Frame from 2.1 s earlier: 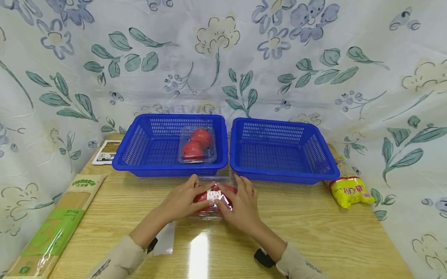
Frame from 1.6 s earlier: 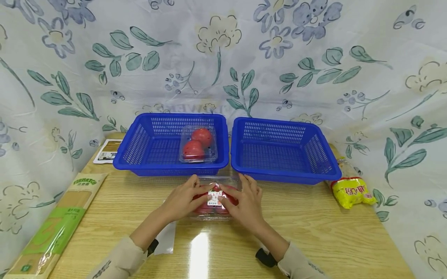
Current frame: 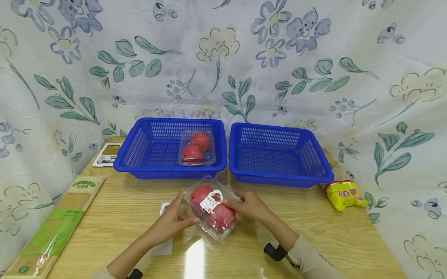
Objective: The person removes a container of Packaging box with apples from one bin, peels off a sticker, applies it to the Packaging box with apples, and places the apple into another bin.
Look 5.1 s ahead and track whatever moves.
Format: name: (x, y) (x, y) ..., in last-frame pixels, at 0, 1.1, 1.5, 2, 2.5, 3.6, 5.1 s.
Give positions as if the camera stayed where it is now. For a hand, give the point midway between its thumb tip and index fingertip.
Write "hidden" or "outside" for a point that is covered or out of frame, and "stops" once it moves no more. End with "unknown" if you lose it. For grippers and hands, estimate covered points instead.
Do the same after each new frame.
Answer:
clear plastic box of apples: (212, 208) (211, 215) (213, 215) (234, 188) (255, 147) (255, 146) (252, 153)
fruit label sticker: (212, 201) (208, 207) (211, 207) (236, 178) (256, 139) (254, 138) (252, 148)
left hand: (186, 203) (187, 206) (190, 204) (195, 174) (227, 169) (237, 163) (237, 164)
right hand: (222, 202) (219, 211) (222, 213) (246, 190) (263, 149) (261, 145) (256, 154)

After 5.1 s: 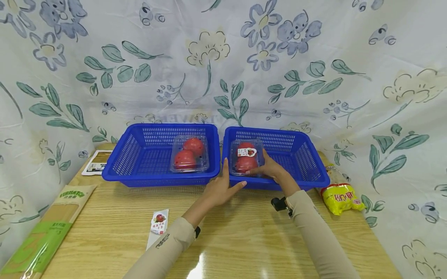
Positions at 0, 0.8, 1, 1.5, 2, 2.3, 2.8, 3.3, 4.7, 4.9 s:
clear plastic box of apples: (189, 154) (189, 154) (189, 154) (189, 154) (189, 154) (187, 154) (184, 153) (162, 158) (146, 158) (145, 158)
left hand: (231, 169) (218, 171) (193, 169) (107, 158) (112, 160) stops
right hand: (251, 158) (253, 160) (248, 154) (206, 152) (193, 159) (187, 167) (187, 156) (169, 158) (152, 159) (151, 159)

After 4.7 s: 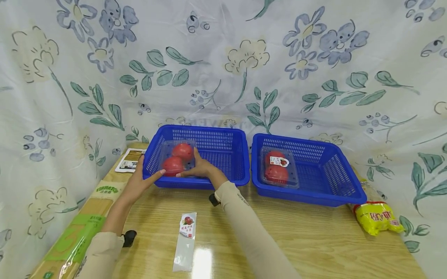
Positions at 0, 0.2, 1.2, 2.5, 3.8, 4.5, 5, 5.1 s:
clear plastic box of apples: (177, 159) (177, 159) (178, 158) (236, 214) (246, 233) stops
left hand: (147, 162) (147, 161) (147, 161) (196, 180) (218, 228) (220, 232) (194, 214) (186, 209)
right hand: (183, 160) (182, 160) (181, 153) (249, 197) (263, 224) (259, 235) (267, 231) (269, 228)

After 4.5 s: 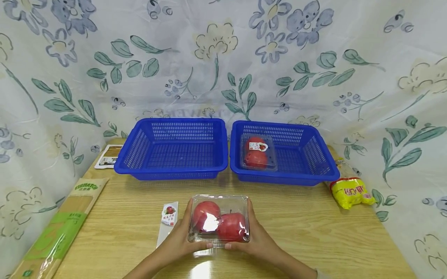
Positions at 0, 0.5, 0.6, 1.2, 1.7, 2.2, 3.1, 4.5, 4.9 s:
white sticker backing strip: (167, 226) (167, 226) (167, 226) (166, 231) (170, 225) (173, 222) (205, 228) (167, 232) (174, 242)
fruit label sticker: (169, 215) (169, 215) (169, 215) (168, 216) (166, 211) (174, 214) (211, 210) (221, 209) (221, 209)
left hand: (197, 220) (171, 204) (163, 200) (162, 217) (162, 215) (171, 216) (199, 231) (165, 221) (166, 210)
right hand: (234, 219) (242, 215) (244, 212) (244, 213) (233, 216) (194, 233) (198, 217) (216, 217) (216, 218)

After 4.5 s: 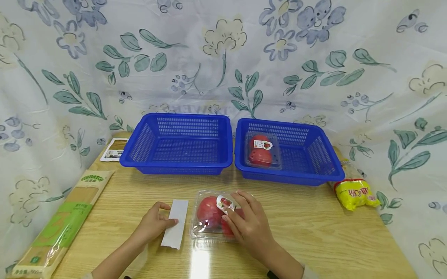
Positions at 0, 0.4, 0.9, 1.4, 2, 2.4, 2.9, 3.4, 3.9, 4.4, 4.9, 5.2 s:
clear plastic box of apples: (222, 215) (222, 215) (222, 215) (222, 215) (223, 213) (224, 213) (224, 214) (225, 217) (226, 218) (224, 219) (224, 223) (224, 230)
white sticker backing strip: (175, 224) (185, 230) stops
fruit label sticker: (226, 205) (226, 205) (225, 207) (227, 207) (225, 210) (225, 210) (225, 213) (225, 214) (225, 213) (226, 213) (224, 217) (223, 225)
left hand: (169, 216) (171, 205) (213, 209) (216, 205) (219, 208) (221, 211) (218, 208) (215, 206) (196, 202) (196, 224) (195, 215) (196, 216)
right hand: (220, 213) (221, 214) (220, 213) (220, 215) (226, 210) (220, 209) (225, 211) (228, 223) (236, 200) (239, 209) (241, 217) (236, 224)

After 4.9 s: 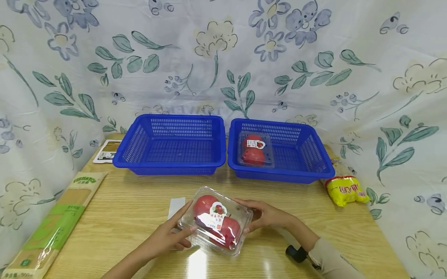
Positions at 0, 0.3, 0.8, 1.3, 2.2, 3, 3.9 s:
clear plastic box of apples: (217, 221) (216, 228) (221, 232) (239, 198) (278, 146) (293, 142) (293, 148)
fruit label sticker: (217, 215) (216, 223) (220, 225) (239, 191) (279, 138) (293, 134) (292, 141)
left hand: (189, 214) (189, 215) (196, 211) (201, 175) (232, 160) (237, 157) (237, 157)
right hand: (233, 215) (229, 222) (233, 228) (250, 199) (286, 147) (300, 142) (298, 145)

